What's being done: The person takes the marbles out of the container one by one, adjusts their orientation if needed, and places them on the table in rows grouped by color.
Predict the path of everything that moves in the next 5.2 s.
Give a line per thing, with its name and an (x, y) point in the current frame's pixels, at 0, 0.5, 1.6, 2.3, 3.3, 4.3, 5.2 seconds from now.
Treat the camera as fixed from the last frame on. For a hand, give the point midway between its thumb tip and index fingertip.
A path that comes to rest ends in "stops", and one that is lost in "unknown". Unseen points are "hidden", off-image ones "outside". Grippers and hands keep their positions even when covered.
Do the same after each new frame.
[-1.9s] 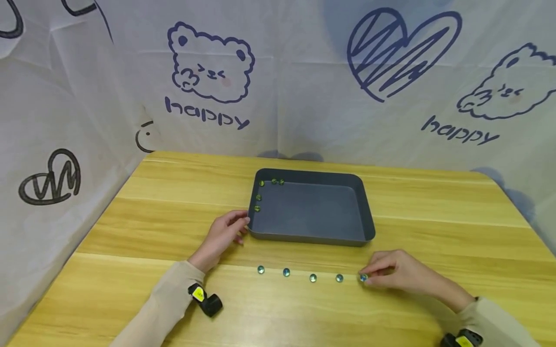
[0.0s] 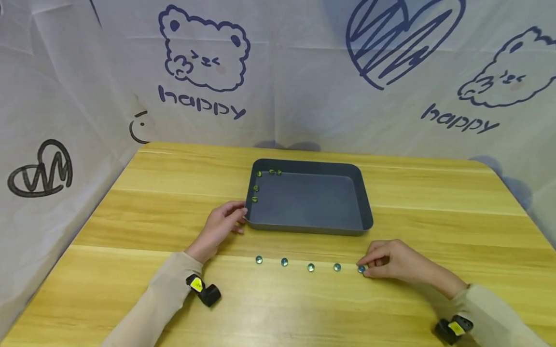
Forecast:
yellow glass marble: (256, 188) (256, 188) (256, 188) (256, 188) (256, 188) (256, 189) (263, 157)
right hand: (355, 265) (355, 265) (367, 223) (301, 165) (259, 182) (255, 190) (262, 157)

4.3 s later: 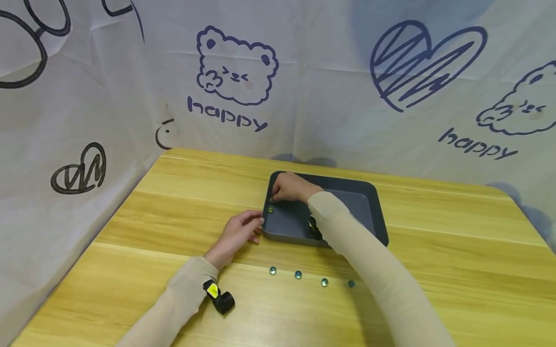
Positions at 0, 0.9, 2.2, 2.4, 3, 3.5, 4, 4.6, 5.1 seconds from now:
yellow glass marble: (272, 199) (283, 168) (270, 296) (269, 302) (271, 297) (271, 298) (271, 300) stops
right hand: (271, 200) (283, 168) (270, 289) (269, 294) (268, 292) (268, 294) (268, 295) stops

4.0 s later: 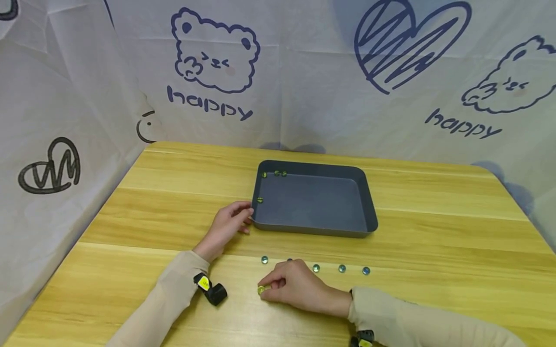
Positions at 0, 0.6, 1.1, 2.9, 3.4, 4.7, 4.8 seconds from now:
right hand: (259, 285) (259, 287) (259, 289) (261, 291) (261, 288) (295, 238) (297, 240)

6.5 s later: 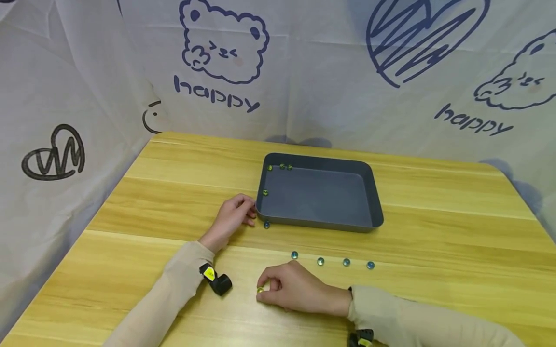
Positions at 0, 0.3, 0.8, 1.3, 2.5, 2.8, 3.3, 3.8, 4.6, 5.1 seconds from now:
right hand: (256, 290) (258, 291) (258, 290) (258, 289) (259, 289) (259, 288) (258, 289) (258, 288) (264, 246) (272, 170)

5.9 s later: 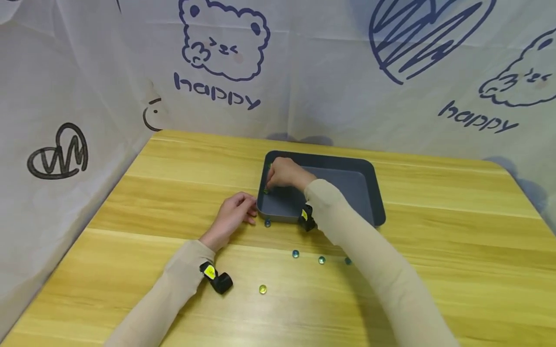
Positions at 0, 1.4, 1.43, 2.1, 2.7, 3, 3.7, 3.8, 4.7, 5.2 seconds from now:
yellow glass marble: (267, 191) (276, 181) (278, 184) (295, 259) (299, 291) stops
right hand: (266, 187) (274, 186) (275, 188) (291, 256) (295, 288) stops

